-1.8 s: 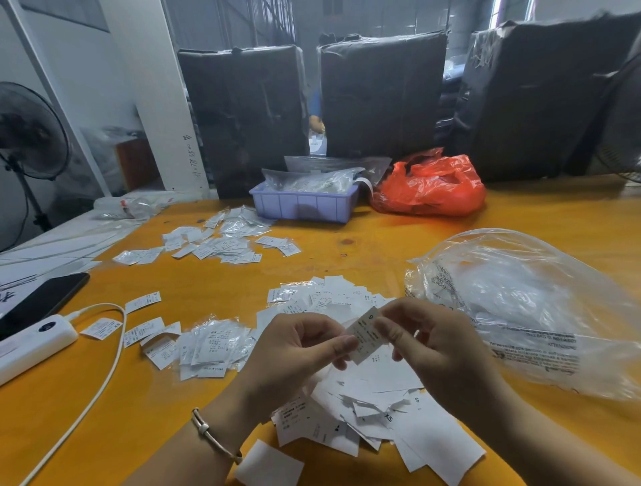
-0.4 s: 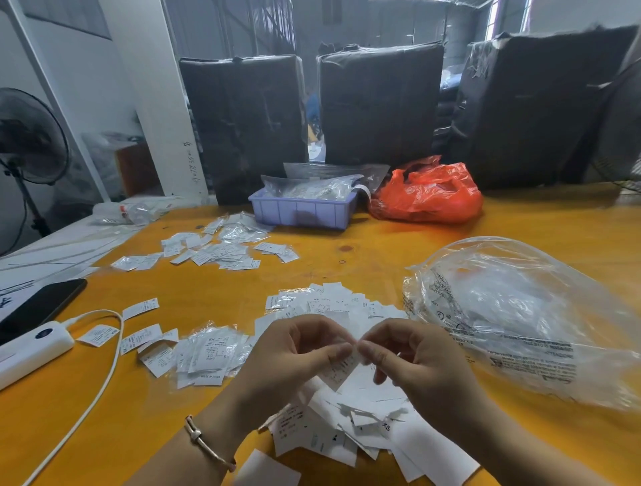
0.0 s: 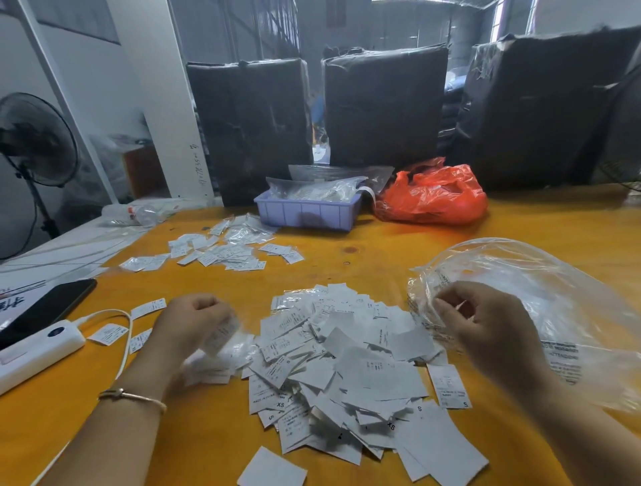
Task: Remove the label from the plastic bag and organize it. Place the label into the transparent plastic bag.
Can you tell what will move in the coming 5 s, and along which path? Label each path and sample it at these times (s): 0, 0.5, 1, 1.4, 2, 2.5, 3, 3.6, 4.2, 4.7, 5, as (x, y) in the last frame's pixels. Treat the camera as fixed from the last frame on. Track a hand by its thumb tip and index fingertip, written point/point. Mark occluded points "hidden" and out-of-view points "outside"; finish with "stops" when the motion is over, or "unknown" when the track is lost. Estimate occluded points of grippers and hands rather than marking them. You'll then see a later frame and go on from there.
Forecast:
white printed label: (395, 382) (395, 382) (395, 382) (395, 382) (395, 382) (395, 382) (395, 382) (397, 390) (394, 322) (402, 312) (390, 323)
small clear plastic bag: hidden hidden hidden hidden (398, 310) (367, 337) (346, 334) (351, 333) (350, 335) (341, 324) (326, 326)
left hand: (229, 307)/(235, 317) (231, 310)/(230, 296) (292, 319)/(299, 314) (295, 321)/(303, 318) (345, 324)/(338, 306) (346, 349)/(348, 352) (332, 334)/(338, 339) (342, 338)/(338, 345) (347, 340)/(347, 345) (339, 325)/(345, 325) (329, 341)/(310, 316)
right hand: (434, 302)/(433, 310) (464, 313)/(488, 303) (507, 293)/(507, 301) (473, 318)/(475, 303) (411, 300)/(404, 310) (394, 324)/(392, 338) (381, 400)/(375, 358) (381, 403)/(381, 385) (396, 328)/(405, 292) (408, 317)/(417, 304) (390, 327)/(392, 300)

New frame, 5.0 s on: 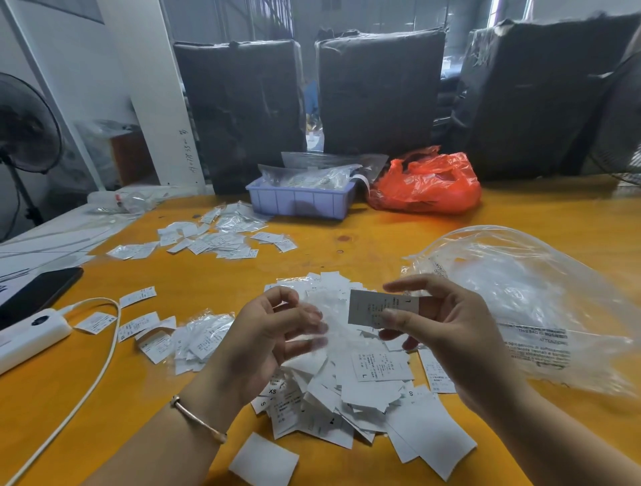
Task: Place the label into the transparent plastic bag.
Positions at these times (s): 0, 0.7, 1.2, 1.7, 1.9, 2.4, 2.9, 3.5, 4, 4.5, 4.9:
white printed label: (384, 310) (392, 299) (386, 305) (386, 302) (376, 310) (365, 330) (348, 319) (331, 325) (336, 339) (232, 308) hidden
small clear plastic bag: (319, 313) (321, 312) (319, 307) (315, 305) (317, 306) (317, 314) (328, 317) (330, 324) (335, 339) (232, 308) hidden
left hand: (322, 328)/(302, 303) (328, 313)/(332, 316) (322, 307)/(332, 304) (320, 301)/(329, 302) (321, 302)/(330, 303) (326, 307)/(332, 306) (332, 319)/(336, 316) (345, 328)/(349, 317) (350, 343)/(344, 333) (229, 298)/(236, 302) (213, 317)/(213, 315)
right hand: (383, 313)/(386, 287) (392, 307)/(403, 292) (383, 312)/(399, 298) (386, 308)/(399, 298) (374, 316)/(386, 306) (366, 337)/(370, 334) (369, 316)/(373, 311) (357, 330)/(364, 319) (353, 337)/(357, 346) (407, 303)/(404, 306) (411, 301)/(409, 303)

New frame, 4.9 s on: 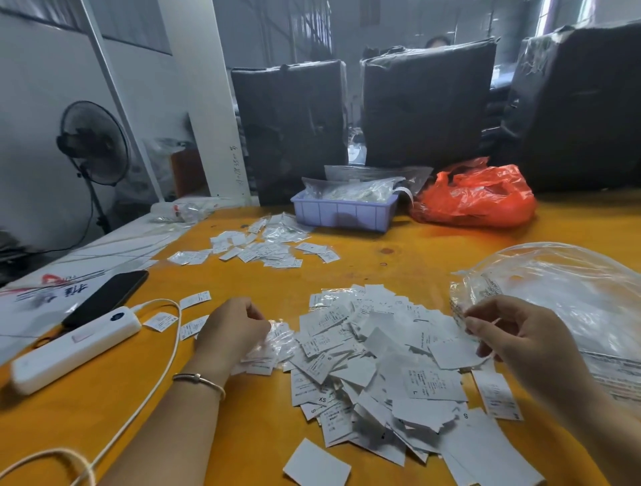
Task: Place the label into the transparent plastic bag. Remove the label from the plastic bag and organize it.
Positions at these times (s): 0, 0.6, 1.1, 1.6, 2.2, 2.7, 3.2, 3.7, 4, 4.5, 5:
small clear plastic bag: hidden hidden hidden (504, 282) (408, 343) (380, 329) (385, 332) (402, 342) (391, 331) (386, 333) (389, 337)
left hand: (264, 323)/(264, 321) (314, 316)/(320, 318) (322, 321)/(331, 322) (351, 321)/(355, 312) (393, 343)/(388, 350) (361, 324)/(367, 332) (374, 326)/(370, 337) (403, 345)/(395, 345) (388, 330)/(386, 333) (374, 335)/(379, 330) (382, 335)/(379, 332)
right hand: (466, 319)/(464, 321) (510, 316)/(525, 305) (536, 314)/(545, 317) (495, 290)/(519, 273) (421, 343)/(430, 328) (565, 298)/(547, 292) (549, 308)/(548, 282) (401, 348)/(406, 358) (413, 375)/(412, 353) (425, 396)/(425, 363) (435, 367)/(437, 365)

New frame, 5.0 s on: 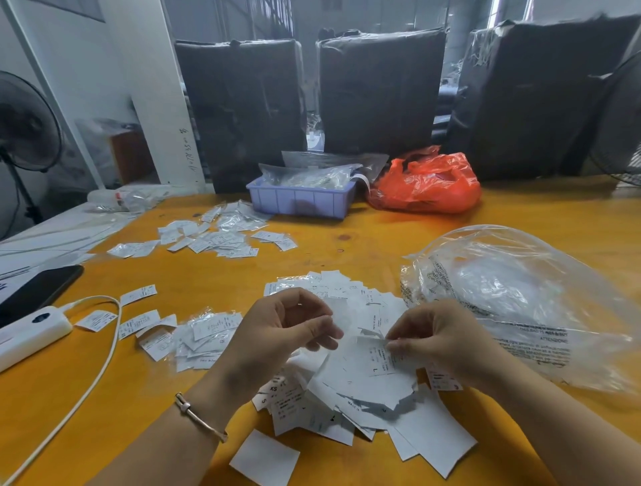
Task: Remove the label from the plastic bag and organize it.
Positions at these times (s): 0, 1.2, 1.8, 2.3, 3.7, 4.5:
white label marked L: (386, 357) (388, 298) (383, 324) (366, 355) (344, 370) (209, 332)
small clear plastic bag: (338, 321) (337, 323) (339, 327) (357, 352) (343, 368) (209, 332)
left hand: (331, 319)/(329, 316) (334, 320)/(336, 316) (337, 323)/(340, 319) (353, 348)/(352, 346) (344, 337)/(346, 345) (211, 304)/(206, 302)
right hand: (383, 347)/(384, 344) (411, 303)/(407, 284) (400, 314)/(394, 305) (379, 340)/(371, 334) (359, 336)/(356, 340) (366, 351)/(368, 327)

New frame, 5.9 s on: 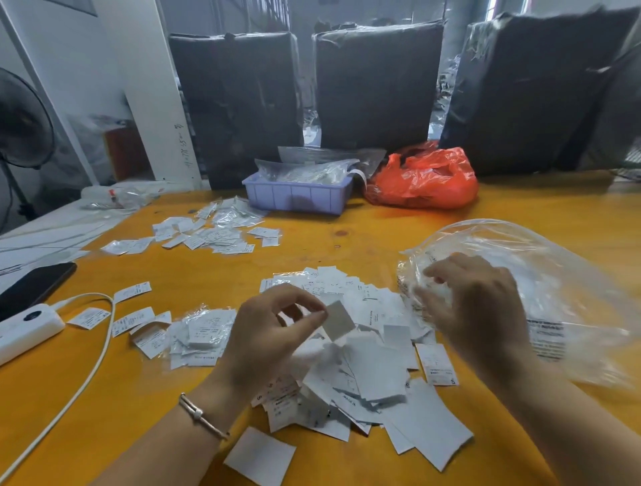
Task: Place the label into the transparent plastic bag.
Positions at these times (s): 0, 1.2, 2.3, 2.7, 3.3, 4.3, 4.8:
white label marked XL: (335, 320) (329, 327) (338, 333) (344, 354) (397, 293) (379, 315) (384, 305)
small clear plastic bag: hidden (383, 292) (342, 328) (340, 343) (339, 338) (337, 332) (339, 331)
left hand: (323, 315)/(325, 312) (338, 323)/(337, 316) (344, 329)/(352, 330) (359, 343)/(356, 349) (343, 330)/(321, 262) (350, 330)/(346, 307) (351, 328)/(347, 305)
right hand: (420, 295)/(428, 280) (395, 296)/(398, 283) (346, 342)/(352, 333) (338, 346)/(344, 329) (401, 292)/(408, 258) (380, 317)/(375, 298) (382, 307)/(383, 290)

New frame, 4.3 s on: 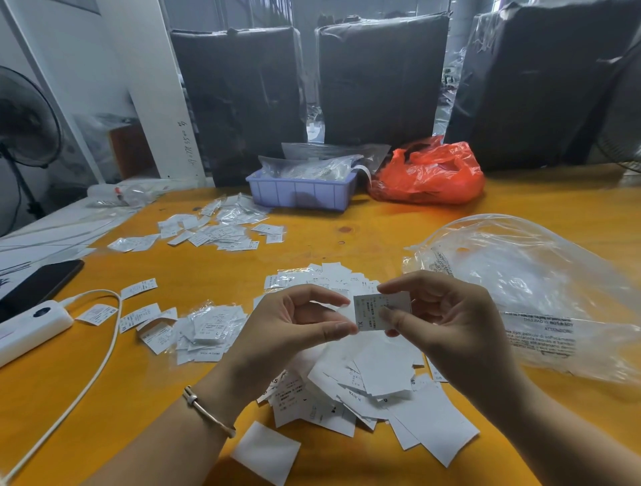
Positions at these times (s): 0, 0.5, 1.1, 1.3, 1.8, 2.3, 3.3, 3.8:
white label marked XL: (383, 311) (388, 301) (373, 323) (386, 302) (385, 302) (391, 299) (387, 304) (381, 309)
left hand: (354, 326)/(350, 302) (355, 324)/(351, 301) (354, 323)/(348, 307) (353, 322)/(347, 302) (353, 322)/(347, 300) (349, 321)/(344, 297) stops
right hand: (384, 313)/(379, 294) (386, 303)/(387, 285) (374, 319)/(366, 306) (387, 304)/(384, 286) (383, 303)/(383, 286) (388, 301)/(388, 282) (385, 304)/(385, 286) (379, 310)/(377, 293)

